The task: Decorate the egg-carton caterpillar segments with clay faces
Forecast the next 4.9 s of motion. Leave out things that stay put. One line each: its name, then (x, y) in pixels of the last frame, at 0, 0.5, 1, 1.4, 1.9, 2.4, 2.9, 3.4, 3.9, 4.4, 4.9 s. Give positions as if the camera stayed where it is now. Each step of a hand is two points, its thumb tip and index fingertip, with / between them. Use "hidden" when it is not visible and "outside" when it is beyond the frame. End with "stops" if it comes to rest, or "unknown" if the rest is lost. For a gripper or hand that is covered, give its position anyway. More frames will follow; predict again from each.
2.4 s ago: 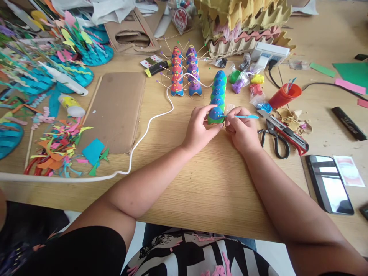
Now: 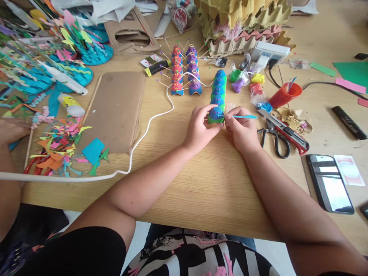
thin blue sculpting tool: (239, 117) (239, 117) (239, 117) (239, 117) (239, 117) (239, 116) (247, 114) (251, 111) (247, 106) (238, 116) (251, 114)
left hand: (221, 123)/(217, 107) (221, 122)/(217, 107) (220, 123)/(216, 107) (221, 123)/(217, 106) (219, 123)/(217, 107) (220, 124)/(217, 107) (217, 127)/(218, 115) (220, 132)/(219, 113) (224, 123)/(222, 116) (223, 121)/(220, 120) (218, 115)/(215, 115)
right hand: (226, 113)/(228, 119) (227, 113)/(229, 119) (226, 113)/(228, 119) (226, 114)/(227, 118) (226, 113)/(229, 119) (226, 112)/(229, 119) (236, 105)/(240, 116) (245, 100)/(245, 112) (253, 100)/(244, 110) (248, 109)/(239, 117) (244, 103)/(232, 106)

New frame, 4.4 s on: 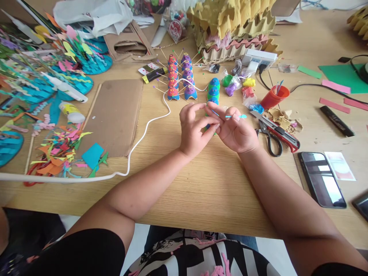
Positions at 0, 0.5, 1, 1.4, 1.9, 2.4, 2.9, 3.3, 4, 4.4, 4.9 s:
thin blue sculpting tool: (228, 117) (241, 115) (232, 125) (234, 126) (236, 127) (236, 128) (234, 127) (238, 120) (226, 124) hidden hidden
left hand: (216, 123)/(214, 122) (211, 118)/(209, 117) (213, 120)/(211, 119) (214, 122)/(215, 117) (217, 122)/(216, 118) (217, 123)/(216, 123) (217, 122)/(215, 122) (212, 116)/(211, 117) (210, 114)/(209, 116) (211, 115)/(211, 117) (213, 117)/(212, 122)
right hand: (236, 111)/(231, 119) (233, 106)/(223, 109) (217, 120)/(214, 125) (220, 116)/(225, 126) (221, 116)/(218, 130) (220, 117)/(218, 130) (220, 116)/(218, 128) (228, 106)/(228, 120) (225, 115)/(228, 124) (230, 113)/(232, 125) (230, 114)/(233, 126)

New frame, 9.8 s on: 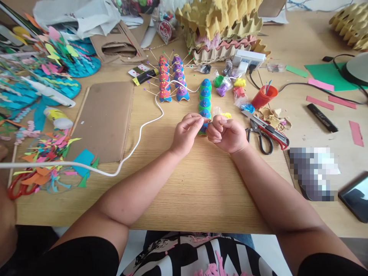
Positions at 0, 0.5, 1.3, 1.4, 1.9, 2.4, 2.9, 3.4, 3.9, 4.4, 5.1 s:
thin blue sculpting tool: (212, 120) (212, 121) (211, 121) (212, 121) (218, 118) (215, 110) (210, 113) (214, 112) (220, 112) (229, 111) (228, 110)
left hand: (204, 118)/(208, 121) (203, 118)/(209, 120) (208, 122)/(210, 121) (209, 122)/(209, 122) (204, 116)/(203, 118) (194, 108)/(193, 112) (192, 108)/(190, 111) (187, 105)/(197, 113) (178, 105)/(197, 110) (201, 136)/(204, 121) (208, 129)/(208, 112)
right hand: (219, 119)/(223, 130) (219, 119)/(224, 130) (220, 118)/(224, 129) (219, 119)/(223, 129) (226, 110)/(225, 119) (234, 109)/(236, 111) (213, 110)/(221, 106) (214, 109)/(213, 113) (216, 109)/(216, 111) (225, 103)/(229, 114) (224, 103)/(225, 113)

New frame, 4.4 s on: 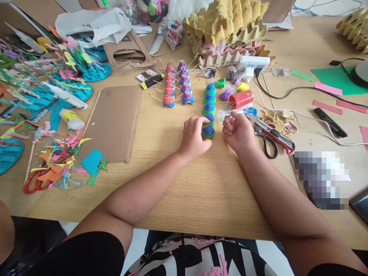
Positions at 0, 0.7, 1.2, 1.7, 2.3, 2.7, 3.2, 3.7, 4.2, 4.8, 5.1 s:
left hand: (204, 138)/(208, 124) (212, 132)/(213, 115) (215, 129)/(211, 112) (215, 129)/(212, 112) (215, 129)/(212, 112) (215, 128)/(212, 112) (212, 128)/(210, 111) stops

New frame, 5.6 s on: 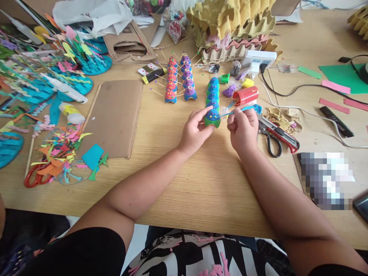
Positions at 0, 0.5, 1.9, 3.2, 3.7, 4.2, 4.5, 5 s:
right hand: (236, 103)/(238, 115) (239, 102)/(238, 116) (231, 110)/(231, 115) (232, 108)/(233, 117) (238, 106)/(237, 115) stops

